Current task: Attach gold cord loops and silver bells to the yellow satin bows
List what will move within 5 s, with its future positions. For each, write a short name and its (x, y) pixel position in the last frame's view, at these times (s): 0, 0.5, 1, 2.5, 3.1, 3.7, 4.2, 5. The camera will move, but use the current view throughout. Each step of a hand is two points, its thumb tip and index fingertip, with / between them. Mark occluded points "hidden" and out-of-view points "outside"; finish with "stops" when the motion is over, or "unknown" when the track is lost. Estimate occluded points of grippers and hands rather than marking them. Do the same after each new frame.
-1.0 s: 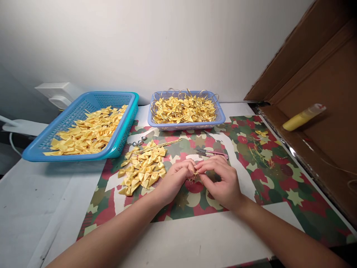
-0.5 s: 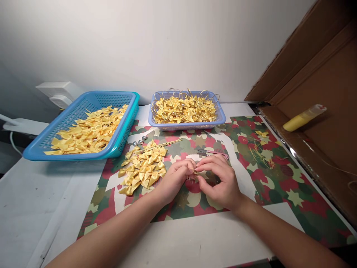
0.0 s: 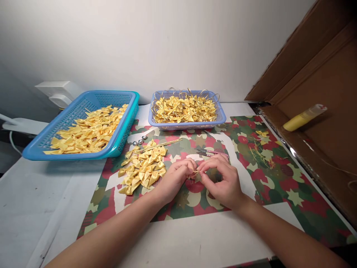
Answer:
needle with gold thread: (195, 174) (197, 174) (197, 171) (196, 167) (195, 170) (194, 167) (196, 174) (201, 185)
left hand: (192, 172)/(188, 179) (194, 174)/(192, 180) (195, 172)/(192, 178) (190, 156)/(189, 165) (191, 158)/(191, 168) (193, 160)/(192, 170) (197, 163)/(193, 175) (194, 173)/(185, 187)
right hand: (203, 170)/(203, 175) (204, 168)/(202, 174) (206, 171)/(205, 173) (211, 171)/(213, 177) (200, 171)/(200, 175) (198, 173)/(197, 166) (200, 173)/(202, 182) (200, 176)/(196, 194)

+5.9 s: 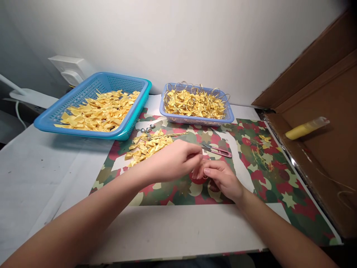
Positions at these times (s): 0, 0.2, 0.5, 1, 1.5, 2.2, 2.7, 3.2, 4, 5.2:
needle with gold thread: (205, 167) (205, 167) (200, 159) (199, 158) (195, 154) (192, 152) (200, 170) (209, 166) (207, 166) (195, 161)
pink thread snips: (216, 150) (216, 150) (216, 150) (216, 150) (216, 150) (216, 150) (216, 150) (216, 150) (216, 150) (206, 158)
left hand: (199, 158)/(190, 168) (194, 150)/(185, 158) (192, 146)/(181, 152) (189, 142)/(178, 149) (186, 139)/(175, 147) (181, 138)/(173, 143) (182, 183)/(174, 193) (211, 165)/(211, 174) (208, 166)/(203, 178) (195, 147)/(197, 160)
right hand: (203, 169)/(198, 181) (205, 168)/(202, 179) (206, 168)/(203, 180) (206, 170)/(203, 181) (206, 170)/(203, 181) (206, 170)/(206, 183) (218, 157)/(220, 167) (211, 163)/(210, 172) (211, 166)/(211, 175) (209, 154)/(205, 165)

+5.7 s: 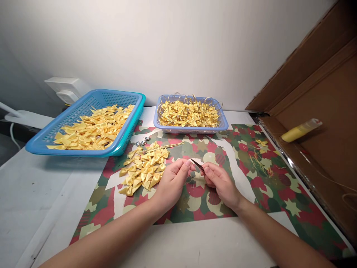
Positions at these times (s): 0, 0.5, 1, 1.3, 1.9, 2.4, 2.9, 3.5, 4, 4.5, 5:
needle with gold thread: (191, 173) (195, 170) (200, 189) (204, 202) (201, 189) (201, 187) (200, 187) (201, 185) (199, 183) (199, 177) (202, 173)
pink thread snips: (203, 169) (213, 156) stops
yellow satin bow: hidden hidden hidden hidden hidden hidden hidden (159, 143) (193, 174) (194, 175) (192, 178)
left hand: (191, 160)/(193, 173) (191, 158)/(193, 170) (251, 264)/outside outside (163, 155)/(166, 153) (162, 152)/(164, 147) (160, 155)/(161, 151) (165, 143)/(162, 147) (194, 172)/(187, 167) (193, 177)/(194, 174) (196, 182)/(193, 175)
right hand: (205, 165)/(203, 177) (212, 156)/(213, 154) (195, 189)/(187, 206) (205, 174)/(203, 180) (214, 161)/(208, 164) (210, 161)/(208, 169) (208, 162)/(206, 170) (208, 163)/(205, 171) (201, 169)/(198, 176) (200, 176)/(194, 177) (201, 173)/(197, 177)

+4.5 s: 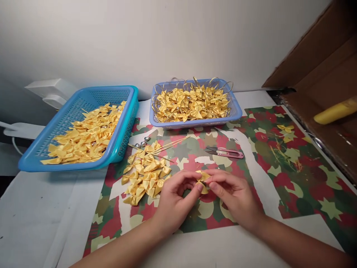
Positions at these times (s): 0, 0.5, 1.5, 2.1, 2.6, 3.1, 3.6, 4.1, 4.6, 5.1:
yellow satin bow: (203, 181) (201, 184) (200, 183) (202, 186) (201, 186) (202, 186) (203, 189) stops
left hand: (201, 183)/(202, 179) (206, 189)/(201, 179) (200, 188)/(200, 170) (202, 191)/(204, 176) (201, 189)/(203, 175) (202, 191)/(204, 174) (201, 194)/(205, 176) (202, 197)/(207, 178) (200, 195)/(203, 175) (202, 195)/(204, 176)
right hand: (210, 182)/(203, 184) (211, 178)/(207, 182) (210, 188)/(205, 195) (210, 189)/(210, 201) (210, 189)/(214, 202) (210, 190)/(213, 201) (209, 190)/(211, 201) (208, 191)/(211, 203) (209, 192)/(209, 201) (210, 191)/(209, 200)

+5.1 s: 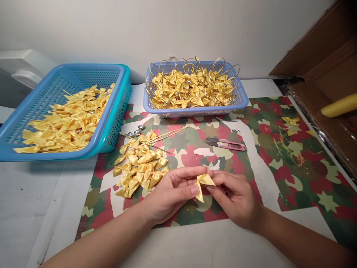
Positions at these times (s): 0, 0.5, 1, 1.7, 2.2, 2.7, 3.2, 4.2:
needle with gold thread: hidden hidden (214, 173) (208, 187) (282, 189) (233, 194) (216, 182) (214, 177)
yellow satin bow: (204, 184) (206, 186) (206, 180) (210, 189) (213, 187) (202, 184) stops
left hand: (202, 190)/(205, 169) (204, 193)/(208, 173) (207, 188)/(208, 168) (216, 195)/(222, 174) (212, 193)/(221, 175) (166, 160)/(172, 147) (146, 143)/(149, 143) (206, 167)/(201, 165)
right hand: (209, 185)/(208, 194) (208, 185)/(213, 199) (217, 177)/(214, 176) (208, 183)/(206, 189) unknown

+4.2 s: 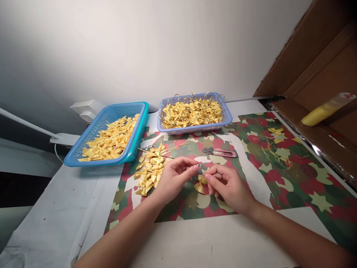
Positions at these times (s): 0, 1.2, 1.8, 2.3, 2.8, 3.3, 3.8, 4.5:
needle with gold thread: (206, 174) (207, 178) (206, 182) (208, 190) (212, 179) (211, 179) (214, 177) (209, 175)
yellow satin bow: (201, 184) (201, 184) (201, 184) (201, 184) (201, 182) (197, 173) (199, 170) (205, 174)
small silver bell: (200, 168) (201, 174) (205, 180) (210, 204) (210, 204) (206, 183) (202, 175) (205, 178)
left hand: (200, 166)/(198, 167) (200, 173)/(198, 177) (206, 177)/(205, 181) (207, 181)/(205, 177) (201, 184)/(196, 183) (197, 176)/(197, 173) (198, 174)/(198, 173) (201, 176)/(198, 180)
right hand: (203, 173)/(208, 184) (222, 158)/(220, 145) (207, 182)/(205, 183) (208, 180)/(208, 188) (214, 164)/(208, 171) (229, 165)/(226, 169) (243, 167)/(237, 173) (208, 170)/(204, 173)

